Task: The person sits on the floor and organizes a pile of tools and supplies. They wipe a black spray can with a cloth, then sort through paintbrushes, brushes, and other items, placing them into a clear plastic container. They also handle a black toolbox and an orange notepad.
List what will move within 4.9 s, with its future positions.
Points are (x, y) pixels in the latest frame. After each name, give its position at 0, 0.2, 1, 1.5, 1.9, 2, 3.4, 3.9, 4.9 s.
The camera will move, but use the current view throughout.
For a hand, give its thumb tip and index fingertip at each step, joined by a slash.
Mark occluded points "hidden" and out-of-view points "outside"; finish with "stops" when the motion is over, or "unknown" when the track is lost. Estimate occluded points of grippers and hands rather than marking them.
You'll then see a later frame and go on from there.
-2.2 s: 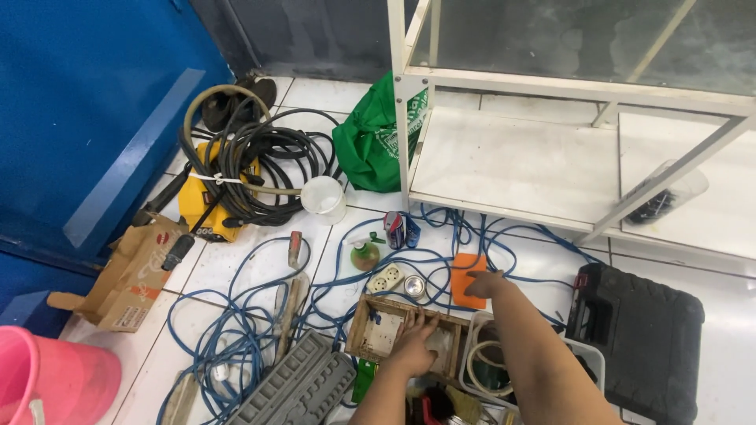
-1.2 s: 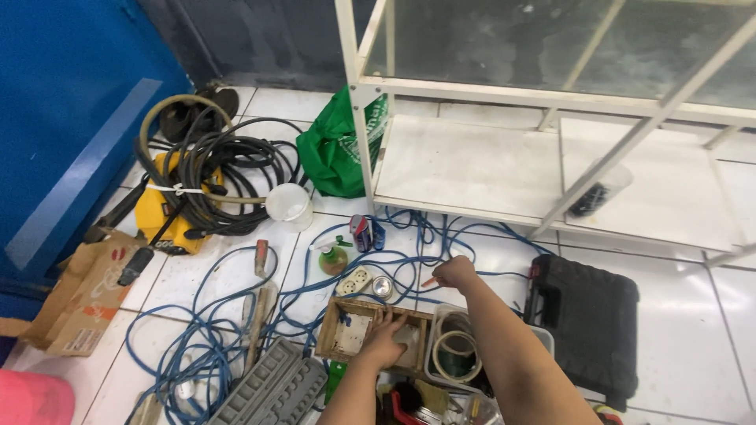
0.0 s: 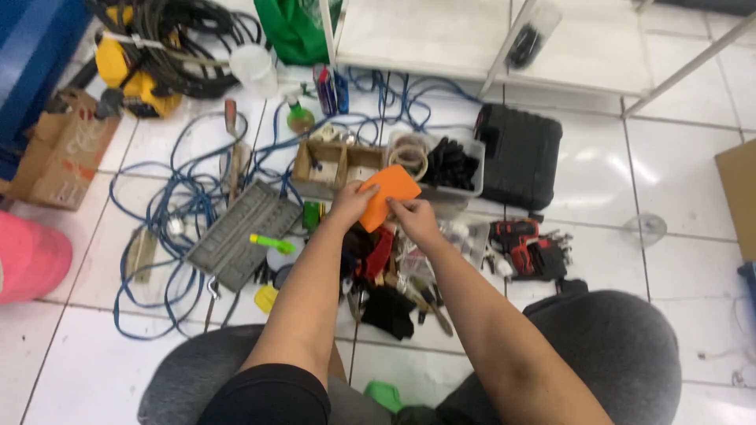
flat orange pad: (386, 196) (391, 226) (363, 270) (339, 241) (334, 245) (327, 250) stops
empty clear plastic container: (451, 250) (451, 250) (451, 250) (451, 250) (451, 250) (451, 250) (438, 242) (443, 242) (447, 251)
wide paintbrush with pale wooden handle: hidden hidden (444, 267) (444, 267) (444, 267) (444, 267) (446, 269) (500, 276) (326, 233)
left hand: (381, 184)/(376, 195) (376, 214)/(375, 219) (352, 279)/(346, 275) (346, 276)/(338, 273) (345, 280)/(340, 280) (349, 280)/(346, 283) (401, 265)/(394, 246) (408, 267)/(401, 249) (388, 285)/(385, 285)
right hand: (387, 198)/(396, 221) (397, 226)/(401, 251) (379, 281)/(383, 263) (361, 252)/(367, 237) (361, 260)/(366, 247) (364, 260)/(370, 250) (449, 303)/(460, 288) (485, 300)/(492, 299) (355, 262)/(357, 245)

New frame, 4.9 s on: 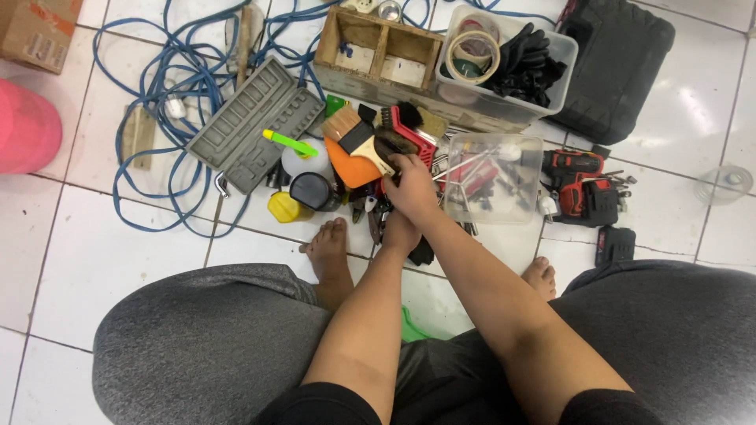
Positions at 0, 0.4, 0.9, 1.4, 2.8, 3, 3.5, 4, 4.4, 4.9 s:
empty clear plastic container: (494, 178) (494, 178) (494, 178) (494, 178) (494, 178) (495, 169) (509, 180) (532, 217) (510, 229) (498, 242)
bunch of narrow wooden paintbrushes: hidden hidden (443, 234) (427, 226) (376, 152) (373, 150) (368, 157) stops
black cloth: (422, 251) (423, 249) (405, 232) (415, 225) stops
left hand: (416, 206)/(412, 206) (426, 219)/(422, 220) (433, 246)/(437, 226) (439, 242)/(435, 231) (387, 179)/(372, 149) (401, 188)/(387, 156) (454, 239)/(456, 237) (470, 237)/(471, 239) (449, 227)/(448, 225) (452, 227)/(452, 215)
right hand: (387, 177)/(390, 157) (433, 222)/(432, 234) (460, 255)/(462, 240) (453, 248)/(460, 229) (416, 181)/(412, 156) (492, 176)/(518, 151) (547, 202)/(553, 196) (564, 244)/(564, 238) (548, 248)/(547, 243) (542, 259)/(543, 254)

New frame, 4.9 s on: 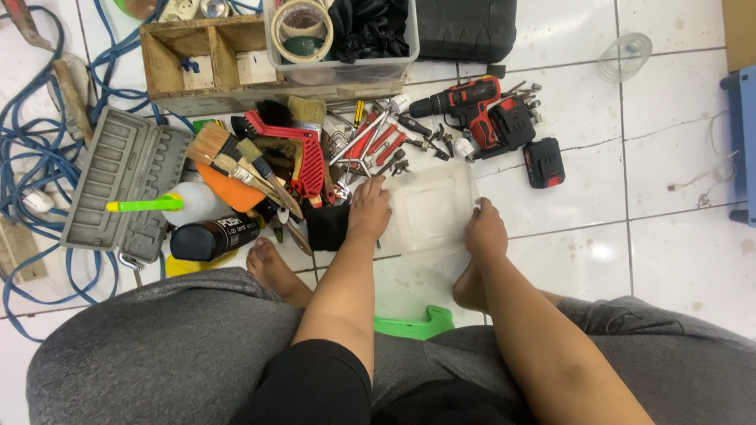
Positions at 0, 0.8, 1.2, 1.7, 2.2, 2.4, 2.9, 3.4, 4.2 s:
flat orange pad: (229, 188) (229, 188) (229, 188) (229, 188) (229, 188) (229, 188) (229, 188) (229, 188) (236, 166)
empty clear plastic container: (433, 209) (430, 189) (432, 202) (428, 193) (438, 183) (439, 179) (436, 181) (430, 191) (430, 191)
left hand: (388, 208)/(385, 196) (382, 216)/(379, 195) (387, 210)/(381, 190) (383, 189)/(380, 179) (393, 183)/(390, 176) (394, 178)/(390, 170) (387, 176)/(378, 170) (302, 194)/(284, 179) (276, 188)/(269, 183)
right hand: (478, 210)/(480, 203) (468, 198)/(471, 184) (474, 217)/(479, 200) (468, 202)/(472, 191) (475, 195)/(478, 183) (475, 189)/(476, 178) (453, 184)/(477, 163) (341, 192)/(337, 166) (291, 191)/(296, 171)

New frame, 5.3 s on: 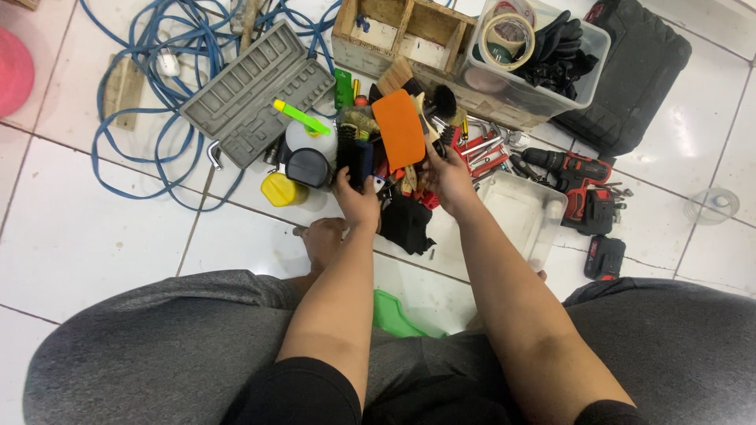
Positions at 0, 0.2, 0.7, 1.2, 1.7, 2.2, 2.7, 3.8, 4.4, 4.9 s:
flat orange pad: (399, 128) (398, 128) (361, 133) (361, 133) (358, 110) (350, 93) stops
bunch of narrow wooden paintbrushes: (431, 132) (428, 133) (386, 153) (400, 146) (388, 104) stops
dark blue brush with black bristles: (356, 161) (353, 165) (359, 193) stops
red paintbrush with white-tipped handle: (379, 177) (379, 177) (385, 170) (391, 161) (383, 130) (375, 129) (381, 144) (389, 143) stops
left hand: (369, 177)/(346, 170) (366, 190)/(349, 179) (391, 193)/(386, 179) (378, 161)/(392, 179) (366, 128)/(385, 146) (347, 137)/(373, 138) (386, 161)/(365, 163) (420, 183)/(397, 168) (400, 202)/(396, 193) (369, 198)/(371, 175)
right hand: (433, 150)/(433, 147) (438, 144)/(436, 143) (389, 181)/(389, 161) (401, 181)/(410, 164) (397, 182)/(406, 158) (410, 185)/(418, 164) (397, 185)/(416, 170) (420, 182)/(430, 163) (418, 171)/(415, 160) (403, 170)/(417, 168)

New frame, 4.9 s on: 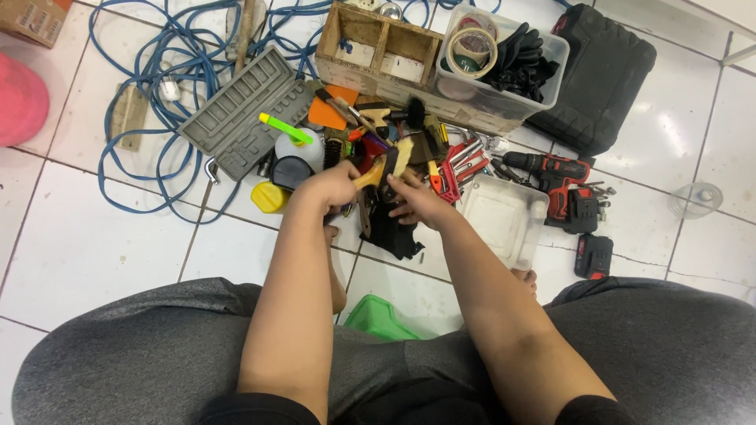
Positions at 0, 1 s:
wide paintbrush with yellow handle: (385, 166) (404, 144)
left hand: (355, 202)/(357, 182) (413, 152)/(404, 152)
right hand: (387, 175)/(404, 175) (426, 173)/(421, 172)

